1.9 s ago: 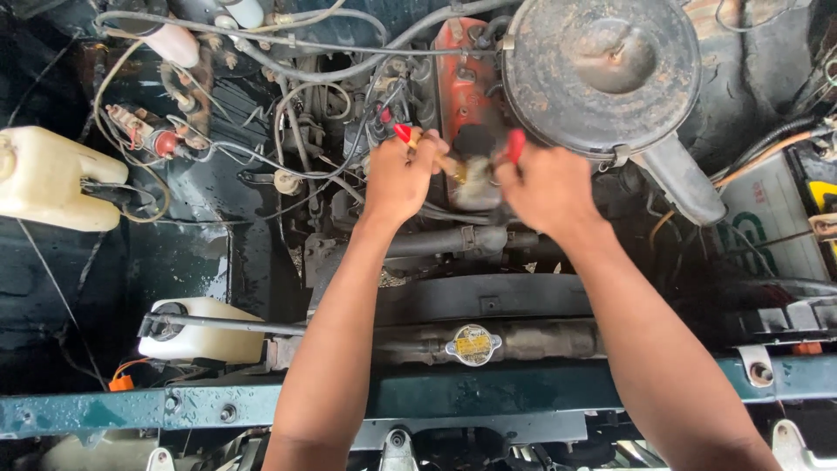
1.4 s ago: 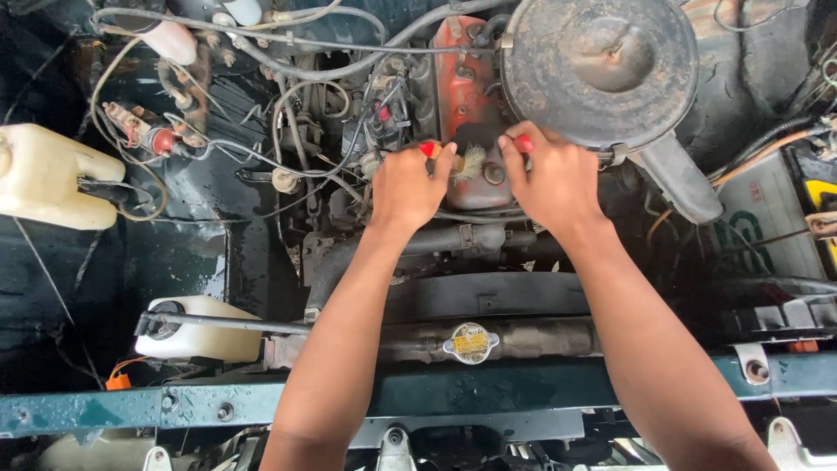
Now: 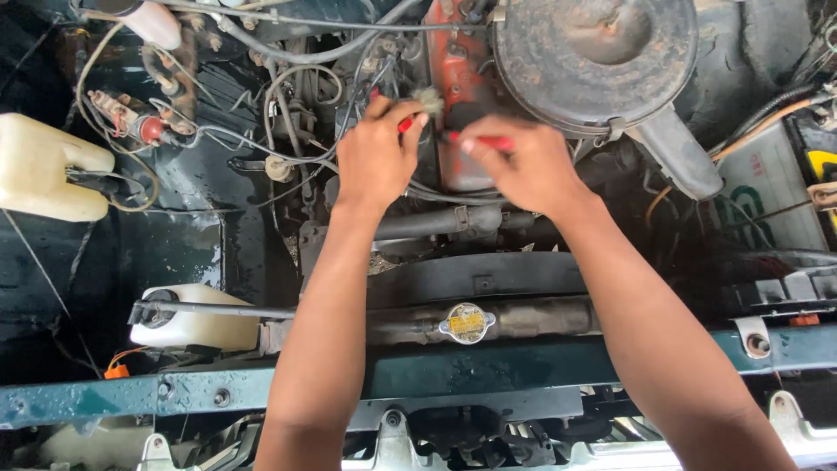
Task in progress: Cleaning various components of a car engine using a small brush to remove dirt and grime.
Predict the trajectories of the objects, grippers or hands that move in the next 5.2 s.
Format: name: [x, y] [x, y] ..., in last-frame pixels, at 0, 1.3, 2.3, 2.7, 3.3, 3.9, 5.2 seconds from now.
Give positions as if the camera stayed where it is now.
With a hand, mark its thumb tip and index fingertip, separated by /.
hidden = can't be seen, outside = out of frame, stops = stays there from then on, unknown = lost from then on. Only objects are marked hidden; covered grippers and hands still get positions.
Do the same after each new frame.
round brush with pale bristles and red-tipped yellow handle: [415, 115] [434, 140] [430, 141] [437, 143] [431, 134] [414, 152] [425, 172]
flat red-handled brush with dark bristles: [476, 140] [506, 135] [493, 166] [496, 183] [509, 189] [497, 155] [496, 168]
left hand: [421, 122]/[421, 115] [451, 144]/[427, 179] [441, 131]/[426, 160] [455, 135]/[434, 162] [455, 126]/[429, 148] [422, 149]/[412, 149] [433, 158]/[418, 178]
right hand: [465, 140]/[460, 142] [490, 128]/[491, 133] [468, 158]/[478, 164] [489, 187]/[488, 184] [489, 188]/[503, 187] [476, 149]/[488, 155] [477, 171]/[496, 181]

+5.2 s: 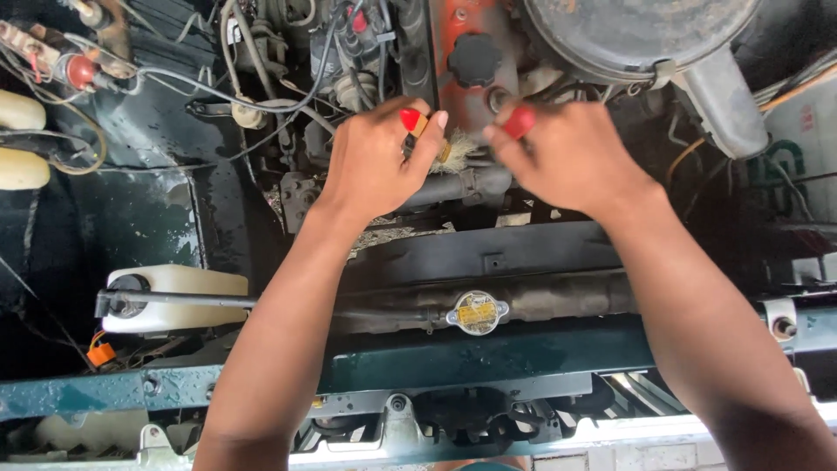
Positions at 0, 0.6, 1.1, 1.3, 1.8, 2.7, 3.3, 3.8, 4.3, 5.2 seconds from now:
round brush with pale bristles and red-tipped yellow handle: [430, 136] [433, 139] [431, 134] [422, 127] [432, 127] [435, 116] [432, 138] [431, 132] [429, 126] [425, 119]
flat red-handled brush with dark bristles: [515, 126] [495, 156] [486, 157] [509, 135] [511, 138] [504, 144] [493, 158] [494, 153] [474, 164] [484, 157]
left hand: [442, 119]/[421, 142] [451, 128]/[421, 153] [453, 124]/[429, 149] [444, 116]/[427, 137] [441, 115]/[428, 132] [443, 119]/[439, 112] [446, 121]/[427, 140] [451, 127]/[427, 149] [446, 122]/[418, 150] [438, 115]/[425, 120]
right hand: [492, 130]/[514, 142] [490, 146]/[517, 166] [477, 156]/[498, 173] [498, 133]/[523, 158] [489, 130]/[499, 140] [491, 136]/[492, 145] [479, 152]/[498, 167] [479, 146]/[500, 164] [453, 158]/[471, 160] [468, 151]/[482, 165]

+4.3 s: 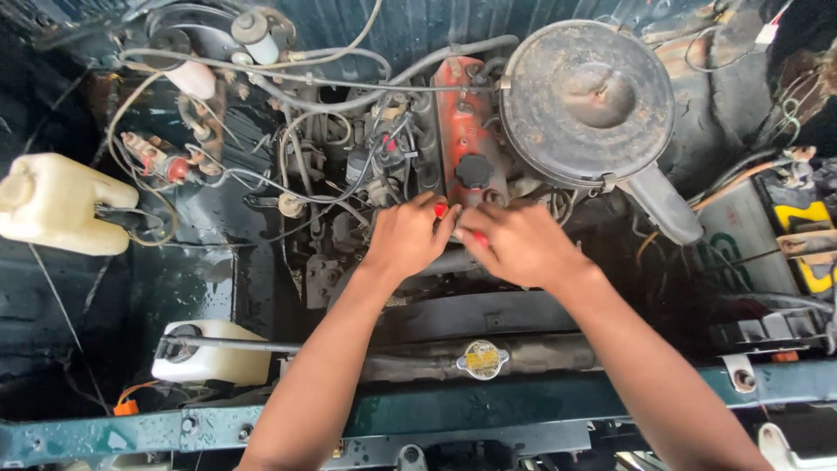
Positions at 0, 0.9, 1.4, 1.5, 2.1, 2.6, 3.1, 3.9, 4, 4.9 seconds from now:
round brush with pale bristles and red-tipped yellow handle: [442, 211] [439, 207] [440, 208] [440, 209] [443, 209] [446, 209] [439, 202] [446, 323] [452, 332] [458, 317]
flat red-handled brush with dark bristles: [476, 237] [484, 233] [488, 235] [501, 221] [477, 242] [489, 235] [522, 245] [571, 344] [566, 350] [551, 370]
left hand: [455, 208]/[434, 228] [449, 204]/[439, 208] [455, 207]/[434, 220] [457, 207]/[435, 223] [456, 207]/[438, 220] [455, 206]/[440, 215] [460, 202]/[448, 206] [436, 327]/[445, 324] [448, 339]/[451, 332] [461, 326]/[455, 317]
right hand: [461, 232]/[474, 235] [471, 228]/[482, 240] [475, 230]/[494, 246] [489, 217]/[511, 234] [468, 234]/[485, 249] [470, 230]/[503, 249] [510, 238]/[516, 266] [560, 327]/[559, 347] [553, 336]/[552, 349] [541, 363]/[528, 353]

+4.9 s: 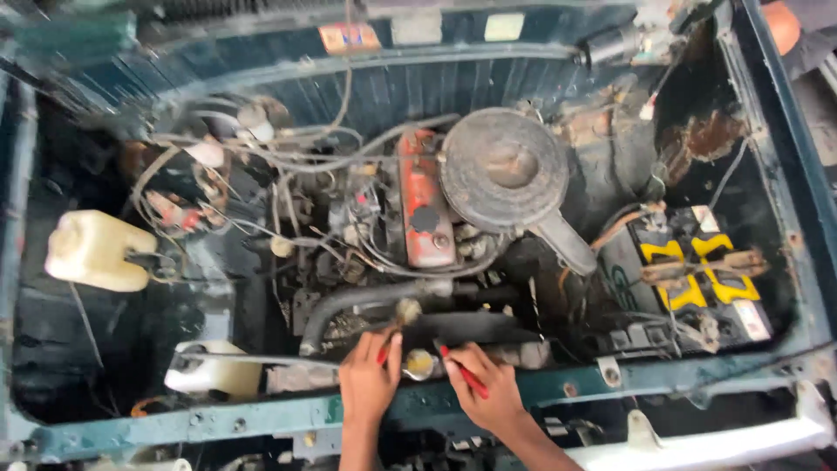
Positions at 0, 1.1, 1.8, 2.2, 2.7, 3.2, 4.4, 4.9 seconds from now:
round brush with pale bristles and red-tipped yellow handle: [395, 332] [392, 341] [409, 275] [401, 291] [388, 284] [387, 279] [395, 268] [397, 270]
flat red-handled brush with dark bristles: [460, 370] [480, 345] [447, 283] [453, 290] [463, 286] [458, 281] [465, 275] [459, 273]
left hand: [397, 339]/[394, 333] [387, 346]/[393, 339] [405, 281]/[409, 272] [395, 286]/[399, 287] [382, 287]/[389, 279] [383, 285]/[386, 276] [396, 268]/[393, 267] [399, 271]/[395, 269]
right hand: [452, 364]/[447, 359] [463, 340]/[466, 336] [439, 281]/[442, 281] [443, 291]/[450, 296] [453, 285]/[455, 288] [448, 277]/[449, 277] [452, 273]/[452, 268] [456, 273]/[447, 270]

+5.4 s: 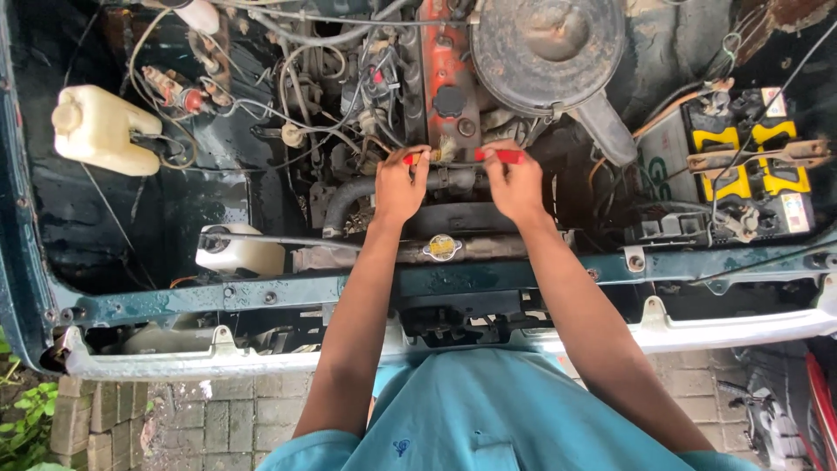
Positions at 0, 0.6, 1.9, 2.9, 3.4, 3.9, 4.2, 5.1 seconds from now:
round brush with pale bristles and red-tipped yellow handle: [425, 156] [433, 161] [440, 162] [440, 166] [440, 162] [439, 160] [441, 164] [429, 136]
flat red-handled brush with dark bristles: [496, 156] [479, 164] hidden hidden hidden hidden [539, 127] [478, 162]
left hand: [425, 153]/[428, 148] [431, 157]/[432, 154] [436, 162]/[442, 159] [439, 168]/[445, 166] [437, 162]/[441, 158] [438, 162]/[440, 159] [439, 170]/[440, 164] [432, 139]/[433, 131]
right hand: [489, 153]/[484, 153] [470, 164]/[469, 163] unknown

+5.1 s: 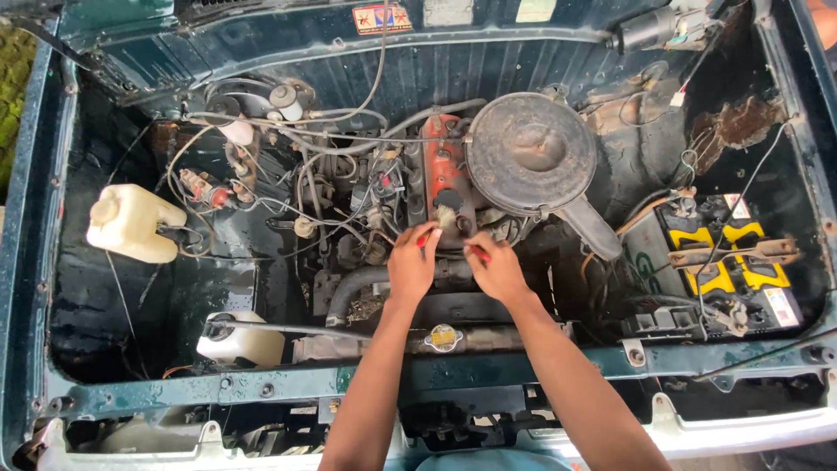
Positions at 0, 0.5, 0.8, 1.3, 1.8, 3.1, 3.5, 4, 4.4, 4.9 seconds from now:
round brush with pale bristles and red-tipped yellow handle: [433, 229] [433, 244] [433, 244] [429, 250] [430, 253] [408, 244] [390, 238] [405, 242] [417, 246] [413, 247]
flat red-handled brush with dark bristles: [477, 253] [484, 241] [471, 244] [466, 257] [464, 267] [478, 263] [477, 264] [505, 233] [518, 233] [512, 239]
left hand: [435, 232]/[436, 225] [437, 245]/[436, 236] [434, 249]/[435, 241] [432, 251]/[435, 244] [433, 253]/[434, 248] [412, 244]/[413, 238] [395, 235]/[396, 233] [410, 241]/[408, 240] [420, 248]/[420, 245] [415, 247]/[416, 245]
right hand: [467, 249]/[467, 246] [476, 242]/[476, 241] [460, 246]/[466, 254] [455, 259]/[450, 260] [457, 263]/[457, 264] [471, 268]/[470, 276] [472, 263]/[471, 268] [498, 236]/[502, 254] [507, 238]/[516, 243] [502, 240]/[507, 247]

